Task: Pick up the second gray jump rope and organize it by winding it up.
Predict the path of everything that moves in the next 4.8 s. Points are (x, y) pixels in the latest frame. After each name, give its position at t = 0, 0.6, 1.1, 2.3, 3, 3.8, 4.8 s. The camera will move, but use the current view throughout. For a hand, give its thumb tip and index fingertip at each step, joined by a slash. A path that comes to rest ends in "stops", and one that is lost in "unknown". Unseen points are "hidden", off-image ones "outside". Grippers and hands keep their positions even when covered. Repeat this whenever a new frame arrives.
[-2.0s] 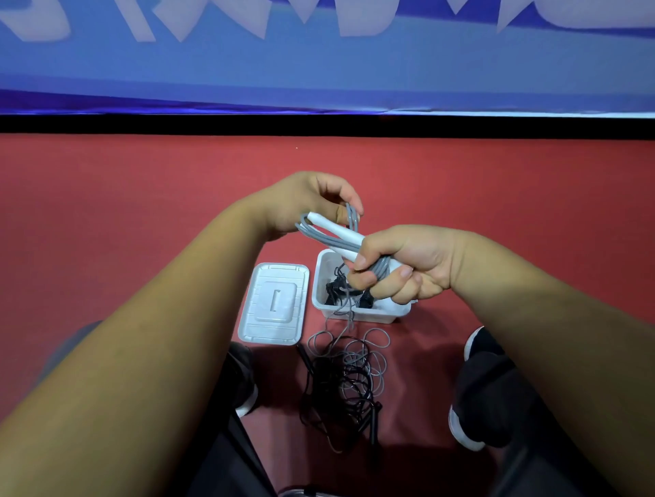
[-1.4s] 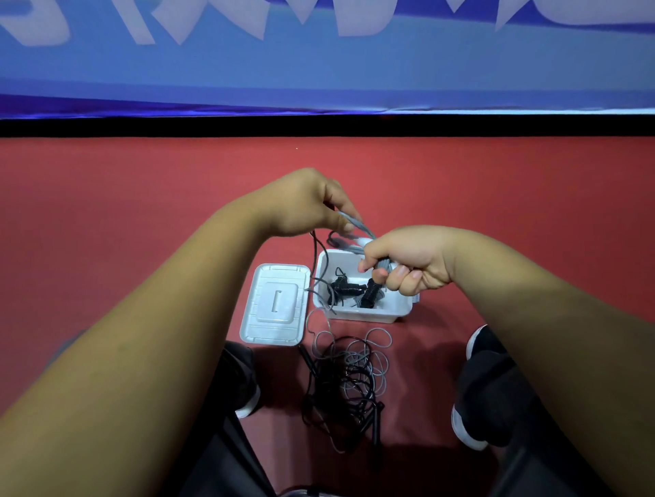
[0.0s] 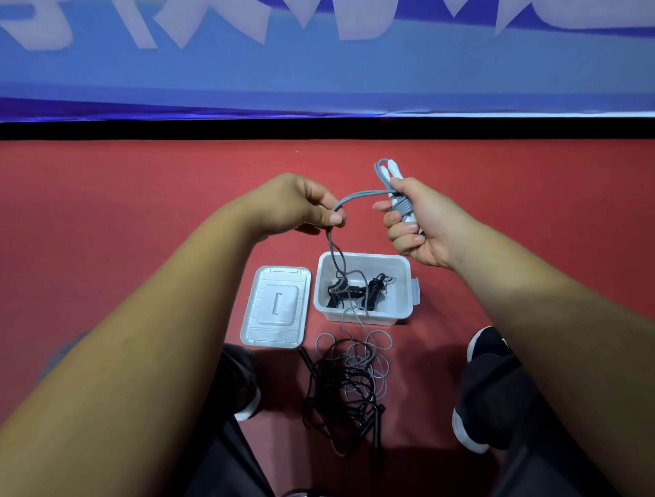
gray jump rope with white handles: (401, 201) (390, 200) (371, 239) (372, 255) (381, 216) (393, 203) (367, 256)
left hand: (336, 224)/(339, 220) (333, 238)/(329, 233) (326, 227)/(349, 229) (328, 210)/(347, 199) (341, 209)/(343, 214) (328, 225)/(337, 226) (340, 219)/(351, 217)
right hand: (389, 182)/(379, 206) (375, 185)/(359, 220) (365, 243)/(322, 259) (360, 262)/(365, 267) (379, 178)/(369, 224) (382, 183)/(378, 213) (356, 256)/(336, 269)

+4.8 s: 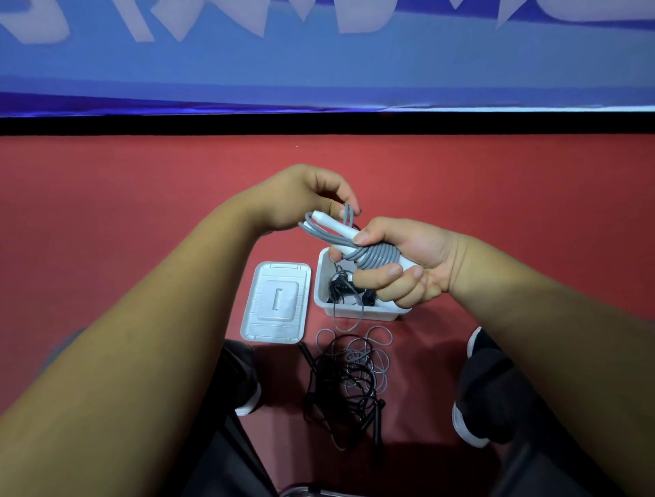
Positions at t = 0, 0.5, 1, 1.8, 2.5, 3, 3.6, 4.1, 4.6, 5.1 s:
gray jump rope with white handles: (368, 250) (364, 260) (370, 231) (382, 213) (398, 199) (387, 199) (363, 259) (361, 268) (376, 231) (387, 213)
left hand: (341, 213)/(351, 211) (338, 215)/(353, 208) (321, 228)/(325, 212) (339, 215)/(333, 215) (336, 205)/(349, 208) (328, 226)/(339, 226) (333, 222)/(355, 210) (337, 206)/(350, 200) (330, 213)/(341, 200) (344, 197)/(341, 206)
right hand: (357, 250)/(337, 263) (350, 261)/(350, 274) (352, 213)/(361, 237) (379, 177)/(371, 217) (391, 173)/(386, 202) (379, 179)/(369, 210) (347, 249)/(322, 265) (342, 260)/(341, 284) (369, 204)/(360, 232) (389, 173)/(374, 212)

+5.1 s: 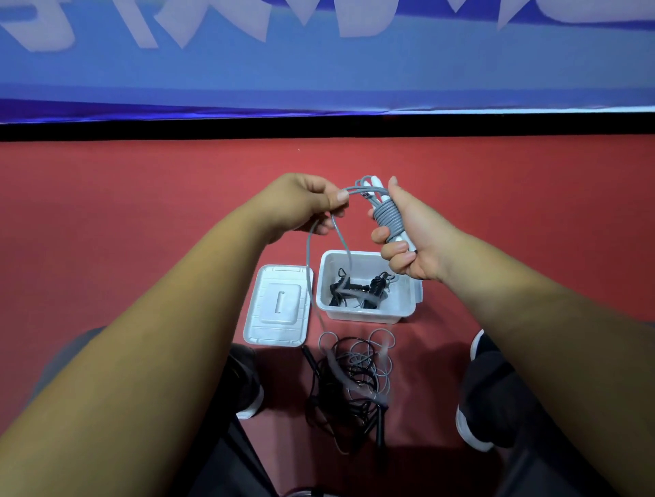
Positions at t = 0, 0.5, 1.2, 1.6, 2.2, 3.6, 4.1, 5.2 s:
gray jump rope with white handles: (388, 216) (398, 206) (383, 209) (370, 242) (370, 252) (388, 214) (391, 213) (378, 231)
left hand: (345, 201)/(343, 210) (337, 204)/(350, 195) (338, 232)/(344, 225) (331, 227)/(351, 220) (332, 215)/(349, 210) (332, 203)/(346, 202) (337, 188)/(343, 205) (339, 235)/(340, 242)
right hand: (390, 177)/(375, 215) (392, 174)/(384, 205) (372, 186)/(355, 226) (352, 224)/(316, 252) (349, 231)/(343, 262) (382, 187)/(370, 214) (387, 173)/(373, 210) (359, 212)/(346, 245)

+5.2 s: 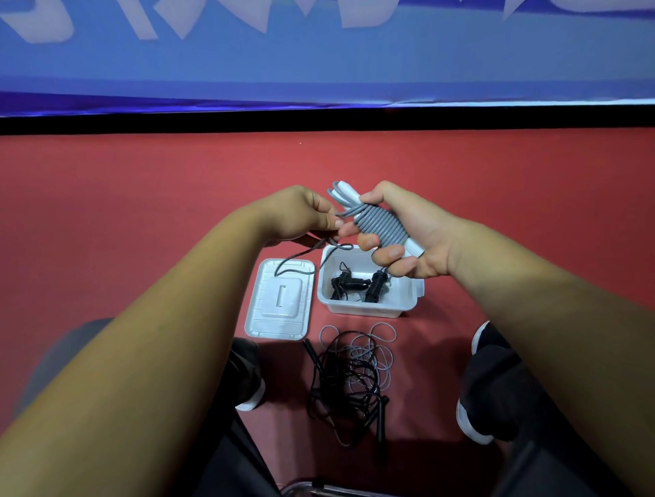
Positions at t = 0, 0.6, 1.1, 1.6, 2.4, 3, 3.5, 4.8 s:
gray jump rope with white handles: (380, 222) (369, 260) (380, 230) (383, 229) (400, 208) (391, 207) (378, 248) (386, 223)
left hand: (340, 227)/(341, 234) (341, 213)/(350, 208) (333, 211)/(342, 202) (340, 222)/(345, 220) (341, 208)/(354, 198) (342, 221)/(342, 223) (336, 212)/(345, 212) (334, 198)/(350, 203)
right hand: (360, 203)/(346, 237) (342, 250)/(340, 277) (368, 193)/(360, 227) (372, 191)/(361, 224) (386, 169)/(381, 198) (375, 174)/(361, 212) (348, 230)/(322, 247) (377, 179)/(364, 216)

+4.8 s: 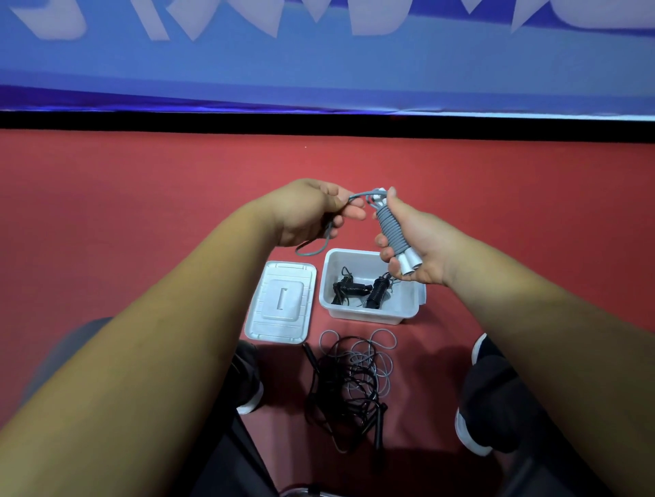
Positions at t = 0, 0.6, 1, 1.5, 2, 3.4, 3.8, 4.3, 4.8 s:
gray jump rope with white handles: (393, 231) (394, 226) (385, 237) (380, 266) (384, 259) (393, 231) (394, 229) (400, 221) (397, 229)
left hand: (342, 204)/(358, 209) (346, 234)/(345, 229) (336, 236)/(336, 231) (345, 229)/(356, 223) (341, 224)/(359, 215) (354, 230)/(351, 218) (357, 223)/(345, 224) (354, 197)/(358, 197) (346, 189)/(343, 185)
right hand: (386, 186)/(372, 222) (379, 187)/(369, 220) (365, 204)/(337, 245) (347, 240)/(331, 266) (362, 223)/(363, 258) (378, 188)/(367, 214) (380, 185)/(368, 219) (387, 177)/(370, 213) (378, 189)/(362, 224)

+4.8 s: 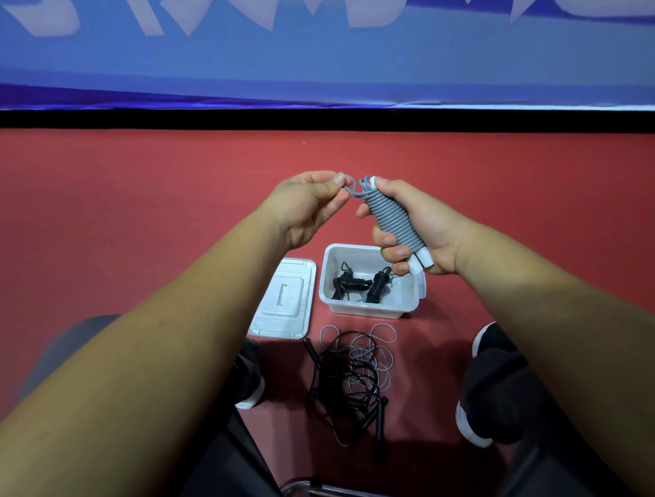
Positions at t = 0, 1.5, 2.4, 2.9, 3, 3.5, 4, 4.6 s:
left hand: (343, 183)/(340, 179) (354, 204)/(354, 189) (352, 197)/(363, 191) (356, 195)/(356, 187) (357, 197)/(360, 191) (360, 199)/(353, 200) (359, 187)/(356, 186) (349, 188)/(355, 176)

